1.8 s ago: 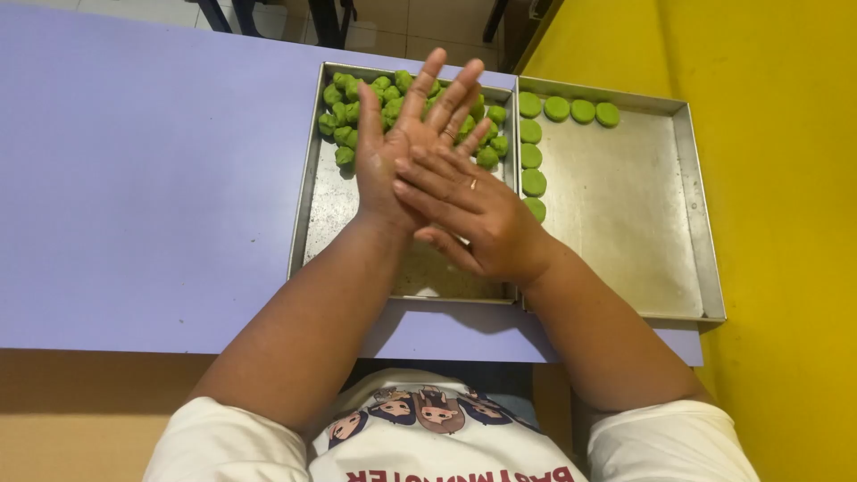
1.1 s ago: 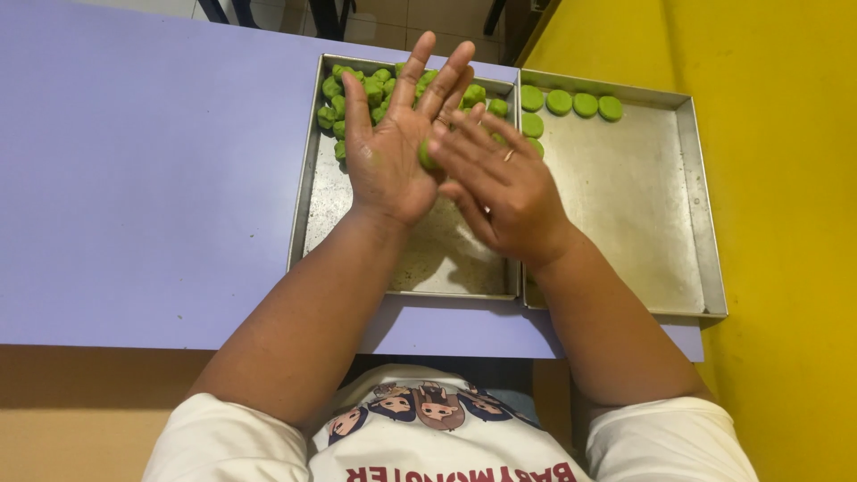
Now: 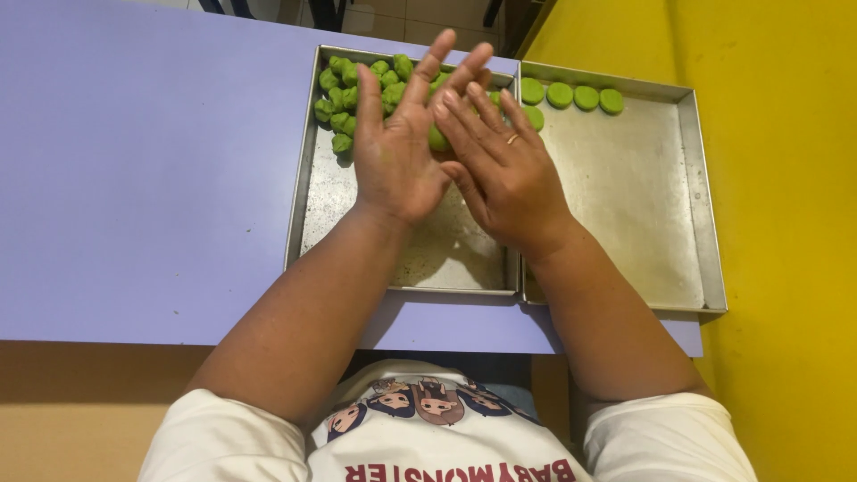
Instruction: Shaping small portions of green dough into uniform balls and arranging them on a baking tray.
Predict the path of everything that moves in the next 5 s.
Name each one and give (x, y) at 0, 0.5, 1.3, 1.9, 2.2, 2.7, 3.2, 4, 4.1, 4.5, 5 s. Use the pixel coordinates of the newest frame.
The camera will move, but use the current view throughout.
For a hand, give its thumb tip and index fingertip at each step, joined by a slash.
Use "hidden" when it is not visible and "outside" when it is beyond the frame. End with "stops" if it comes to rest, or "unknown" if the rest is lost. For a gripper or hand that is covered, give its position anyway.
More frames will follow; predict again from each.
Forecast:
green dough piece: (438, 138) hidden hidden (434, 144) (433, 141) (432, 137) (426, 143) (417, 153) stops
left hand: (356, 68)/(450, 30) (344, 67)/(430, 28) (352, 68)/(437, 33) (372, 69)/(463, 40) (389, 71)/(474, 50) (364, 65)/(450, 34) (356, 65)/(438, 31) (350, 62)/(438, 27) (348, 60)/(437, 20) (350, 63)/(447, 20) (345, 61)/(446, 16)
right hand: (442, 164)/(439, 112) (430, 201)/(417, 162) (424, 217)/(406, 178) (435, 172)/(430, 116) (418, 203)/(408, 144) (438, 167)/(433, 114) (426, 200)/(416, 156) (432, 194)/(410, 149) (433, 189)/(413, 150) (430, 189)/(409, 157) (438, 186)/(419, 148)

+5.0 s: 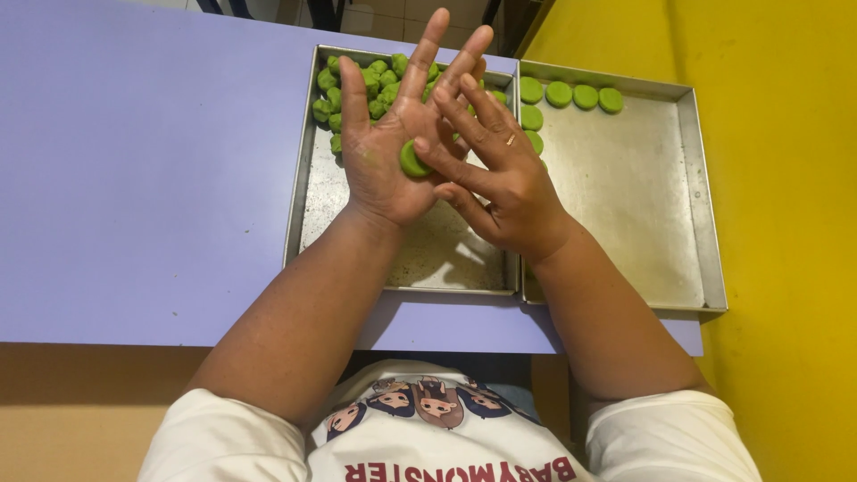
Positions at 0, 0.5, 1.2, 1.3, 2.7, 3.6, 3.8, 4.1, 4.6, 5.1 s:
green dough piece: (418, 158) (421, 160) (417, 156) (413, 154) (426, 166) (426, 165) (431, 168) (437, 175) (432, 187) (704, 46)
left hand: (342, 61)/(444, 15) (346, 65)/(456, 19) (338, 64)/(444, 15) (336, 64)/(438, 21) (347, 67)/(460, 21) (346, 65)/(463, 18) (350, 70)/(456, 20) (353, 77)/(449, 22) (373, 78)/(447, 25) (456, 220)/(551, 217)
right hand: (437, 185)/(417, 148) (452, 181)/(421, 150) (449, 174)/(422, 142) (456, 182)/(425, 148) (439, 191)/(413, 161) (462, 181)/(445, 126) (449, 168)/(441, 127) (442, 179)/(446, 156) (441, 194)/(432, 178) (704, 43)/(717, 29)

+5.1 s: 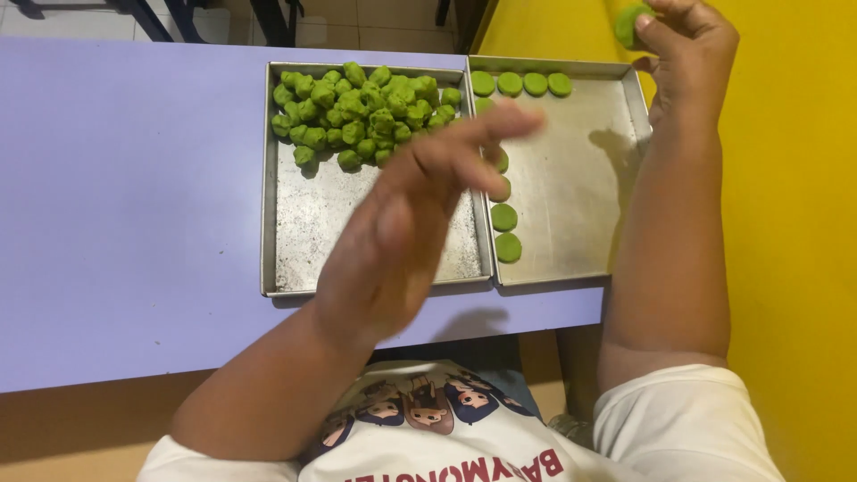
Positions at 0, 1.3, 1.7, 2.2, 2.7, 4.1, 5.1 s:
green dough piece: (632, 25) (582, 82) stops
left hand: (408, 209)/(498, 197) (165, 244)/(232, 251) (254, 230)/(352, 236) (317, 221)/(421, 217) (317, 47)/(368, 34) (280, 76)/(368, 17) (304, 79)/(379, 32)
right hand: (639, 22)/(649, 7) (603, 50)/(598, 41) (447, 106)/(425, 81) (406, 118)/(393, 99) (408, 130)/(395, 97) (396, 175)/(378, 131) (370, 231)/(337, 186)

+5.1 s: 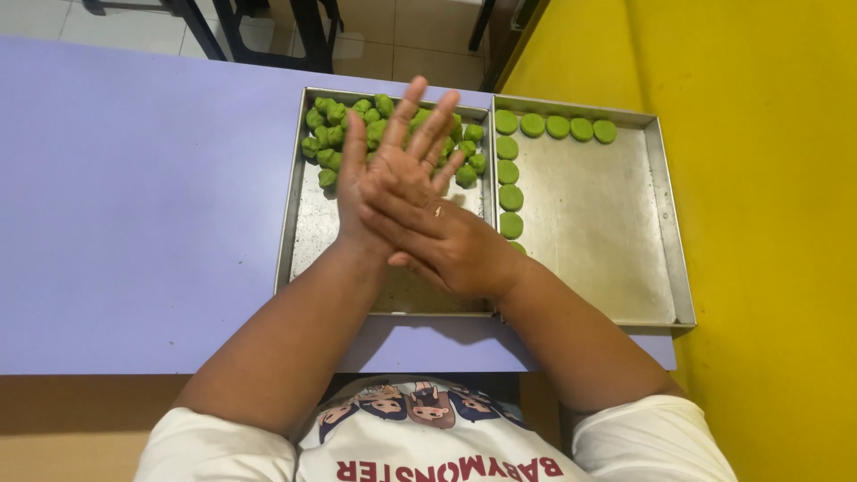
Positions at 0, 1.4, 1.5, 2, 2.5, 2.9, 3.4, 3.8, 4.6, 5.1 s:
left hand: (343, 113)/(416, 76) (327, 106)/(407, 64) (326, 106)/(400, 65) (369, 115)/(446, 93) (363, 111)/(441, 88) (366, 116)/(442, 96) (335, 109)/(416, 73) (344, 108)/(421, 74) (330, 108)/(411, 70) (320, 107)/(395, 67)
right hand: (388, 256)/(362, 214) (409, 221)/(403, 176) (394, 270)/(375, 225) (387, 252)/(369, 206) (416, 206)/(409, 158) (403, 225)/(394, 173) (416, 209)/(410, 166) (417, 210)/(412, 166) (418, 204)/(413, 159) (402, 252)/(386, 208)

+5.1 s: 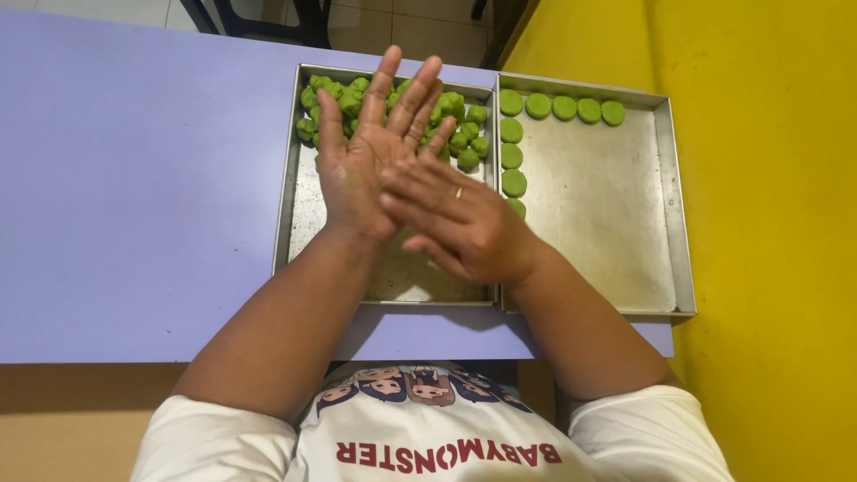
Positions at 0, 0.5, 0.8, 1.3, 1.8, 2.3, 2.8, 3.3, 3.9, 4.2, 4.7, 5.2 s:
green dough piece: hidden hidden hidden hidden (411, 167) (400, 177) (400, 179) (397, 181) (399, 186) stops
left hand: (316, 92)/(396, 47) (366, 102)/(441, 73) (336, 95)/(412, 58) (372, 105)/(444, 76) (345, 94)/(421, 60) (337, 98)/(416, 60) (334, 93)/(421, 50) (322, 91)/(420, 46) (327, 96)/(429, 50) (327, 97)/(432, 49) (331, 95)/(432, 51) (333, 97)/(432, 57)
right hand: (403, 245)/(386, 201) (392, 245)/(371, 201) (399, 249)/(379, 209) (395, 233)/(380, 180) (417, 199)/(411, 147) (416, 218)/(397, 159) (410, 215)/(384, 178) (429, 205)/(405, 163) (415, 213)/(390, 181) (426, 206)/(401, 172) (434, 201)/(407, 170) (429, 207)/(398, 179)

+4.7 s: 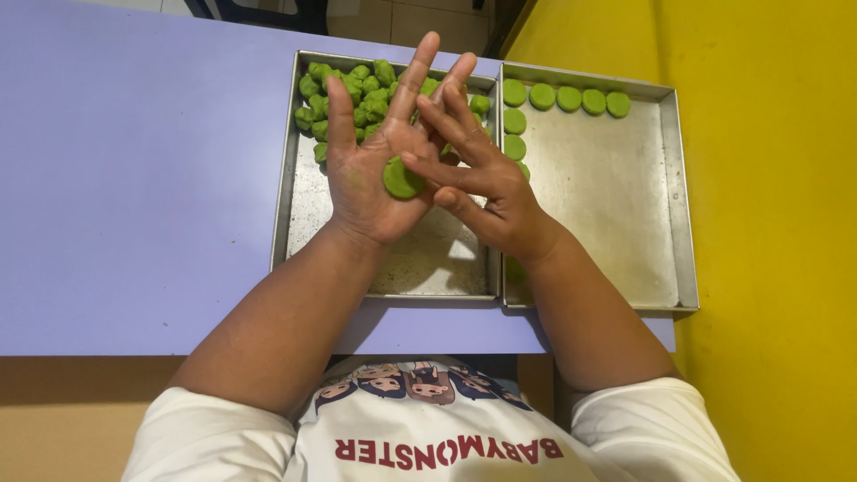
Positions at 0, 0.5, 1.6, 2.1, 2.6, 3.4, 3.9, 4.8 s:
green dough piece: (404, 177) (407, 178) (410, 179) (415, 194) (418, 194) (650, 105) (643, 103) (638, 108)
left hand: (330, 83)/(434, 38) (332, 85)/(434, 44) (328, 89)/(419, 35) (337, 95)/(424, 33) (340, 99)/(425, 35) (339, 85)/(404, 46) (337, 82)/(402, 44) (329, 89)/(371, 47)
right hand: (436, 193)/(408, 161) (430, 199)/(399, 170) (431, 178)/(423, 139) (420, 198)/(431, 180) (430, 197)/(427, 174) (658, 97)/(663, 87) (656, 93)/(656, 87) (441, 139)/(446, 113)

